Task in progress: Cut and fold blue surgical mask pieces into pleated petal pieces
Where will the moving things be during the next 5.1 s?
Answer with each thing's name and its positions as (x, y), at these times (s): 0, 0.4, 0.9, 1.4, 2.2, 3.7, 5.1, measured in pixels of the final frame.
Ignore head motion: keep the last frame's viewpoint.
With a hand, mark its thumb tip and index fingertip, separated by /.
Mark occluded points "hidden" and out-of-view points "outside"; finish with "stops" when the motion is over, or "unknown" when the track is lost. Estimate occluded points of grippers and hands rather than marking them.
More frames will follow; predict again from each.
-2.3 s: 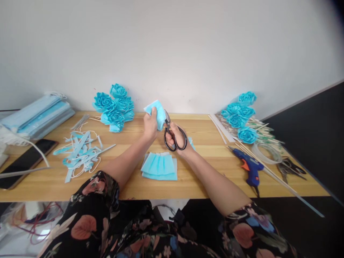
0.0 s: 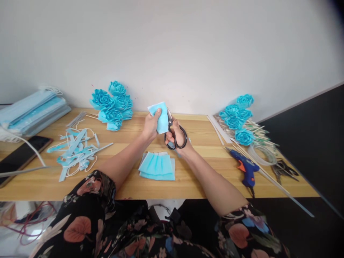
black-handled scissors: (173, 130) (173, 128) (175, 127) (174, 127) (176, 127) (177, 126) (183, 119)
left hand: (162, 107)/(161, 114) (160, 105)/(158, 112) (163, 107)/(161, 114) (160, 107)/(160, 114) (166, 110)/(167, 118) (165, 109)/(163, 116) (165, 112)/(166, 116)
right hand: (176, 119)/(164, 117) (180, 117)/(164, 118) (180, 115)/(166, 122) (180, 115)/(167, 123) (184, 114)/(170, 127) (181, 116)/(171, 111) (175, 119)/(177, 114)

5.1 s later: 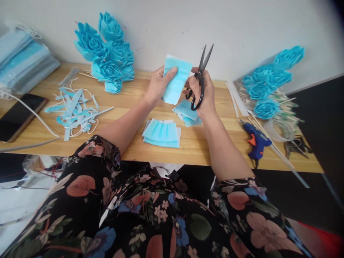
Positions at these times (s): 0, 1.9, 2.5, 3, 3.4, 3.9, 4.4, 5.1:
black-handled scissors: (199, 78) (215, 73) (215, 71) (213, 75) (209, 77) stops
blue and white mask piece: (176, 79) (188, 80) (186, 86) (180, 71) (179, 73) (177, 72) (186, 72) (188, 73)
blue mask piece: hidden hidden hidden (177, 73) (177, 74) (175, 73) (171, 71) (163, 132)
left hand: (176, 68)/(176, 74) (190, 80)/(186, 73) (195, 82)/(189, 84) (170, 67)/(162, 77) (169, 64)/(163, 73) (166, 62)/(160, 74) (164, 58)/(155, 75) (177, 74)/(183, 90)
right hand: (190, 76)/(192, 72) (202, 74)/(205, 59) (199, 72)/(205, 61) (199, 74)/(206, 61) (196, 78)/(202, 66) (195, 79)/(200, 66) (199, 78)/(205, 67) (195, 80)/(201, 61)

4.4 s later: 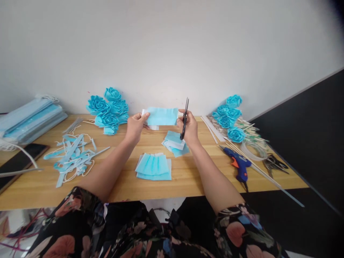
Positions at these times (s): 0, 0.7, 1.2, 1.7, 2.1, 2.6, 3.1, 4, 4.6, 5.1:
black-handled scissors: (185, 119) (182, 120) (182, 119) (170, 125) (170, 127) (180, 121) (183, 118) stops
blue and white mask piece: (167, 117) (168, 118) (156, 115) (158, 113) (160, 114) (165, 117) (170, 121) stops
blue mask piece: (156, 117) (154, 166) stops
left hand: (149, 111)/(145, 120) (158, 122)/(166, 129) (156, 114)/(160, 107) (156, 108)/(165, 105) (157, 109)/(157, 109) (164, 114)/(165, 115) (166, 114)/(170, 118) (168, 117)/(167, 119) (170, 120)/(167, 119) (169, 117)/(167, 120)
right hand: (177, 120)/(179, 112) (173, 122)/(175, 111) (173, 121)/(176, 108) (170, 127)/(163, 114) (168, 128)/(163, 117) (174, 122)/(175, 109) (177, 119)/(179, 106) (176, 119)/(180, 107) (177, 119)/(180, 107) (173, 120)/(179, 106)

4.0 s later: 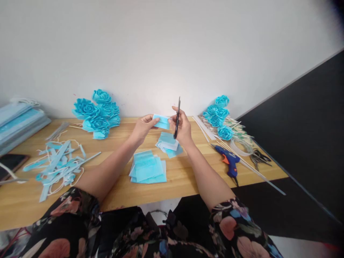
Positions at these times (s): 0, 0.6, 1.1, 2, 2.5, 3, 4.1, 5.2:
black-handled scissors: (177, 118) (178, 119) (177, 118) (177, 118) (178, 117) (175, 120) (173, 120) (163, 130)
blue and white mask piece: (162, 121) (162, 122) (161, 122) (162, 121) (163, 121) (163, 120) (158, 122) (142, 107)
left hand: (161, 119)/(159, 121) (163, 121)/(160, 121) (162, 118)/(160, 121) (158, 119)/(158, 121) (162, 121)/(160, 123) (161, 120)/(157, 123) (162, 123)/(160, 123) (145, 109)/(142, 111)
right hand: (169, 120)/(172, 108) (170, 120)/(172, 108) (166, 122)/(171, 107) (168, 121)/(172, 108) (169, 121)/(173, 108) (166, 122)/(170, 110) (165, 123)/(169, 111) (163, 123)/(151, 127)

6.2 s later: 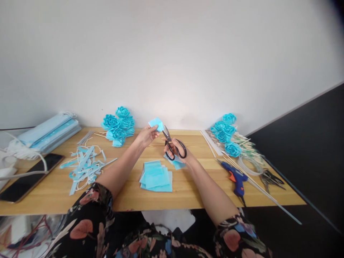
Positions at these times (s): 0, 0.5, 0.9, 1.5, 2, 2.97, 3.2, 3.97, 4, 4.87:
left hand: (160, 126)/(158, 127) (159, 125)/(156, 127) (162, 128)/(160, 130) (161, 129)/(158, 131) (160, 130)/(158, 131) (160, 128)/(158, 131) (160, 130)/(159, 132) (162, 131)/(161, 134) (162, 131)/(161, 134) (160, 129)/(159, 132)

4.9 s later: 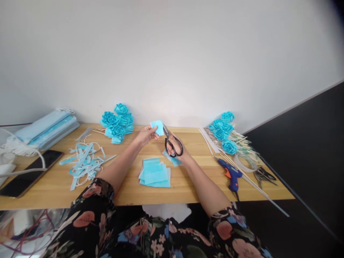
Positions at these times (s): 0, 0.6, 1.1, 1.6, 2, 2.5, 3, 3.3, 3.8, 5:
black-handled scissors: (170, 140) (170, 141) (170, 140) (170, 140) (170, 140) (169, 141) (170, 140) (170, 139) (177, 137) (179, 135)
blue and white mask piece: (158, 127) (156, 126) (160, 130) (159, 129) (158, 128) (157, 129) (159, 130) (160, 130) (158, 130) (168, 134)
left hand: (159, 127)/(158, 130) (158, 126)/(157, 129) (161, 130)/(160, 133) (159, 129)/(158, 131) (159, 128)/(157, 131) (159, 129)/(158, 131) (160, 130)/(159, 133) (160, 130)/(158, 133) (159, 130)/(157, 132) (166, 132)/(161, 135)
right hand: (170, 135)/(162, 131) (173, 135)/(160, 137) (172, 135)/(159, 136) (171, 134)/(162, 133) (171, 134)/(162, 133) (171, 135)/(160, 135) (172, 134)/(162, 133) (172, 134)/(164, 139) (179, 130)/(170, 131) (171, 136)/(174, 129)

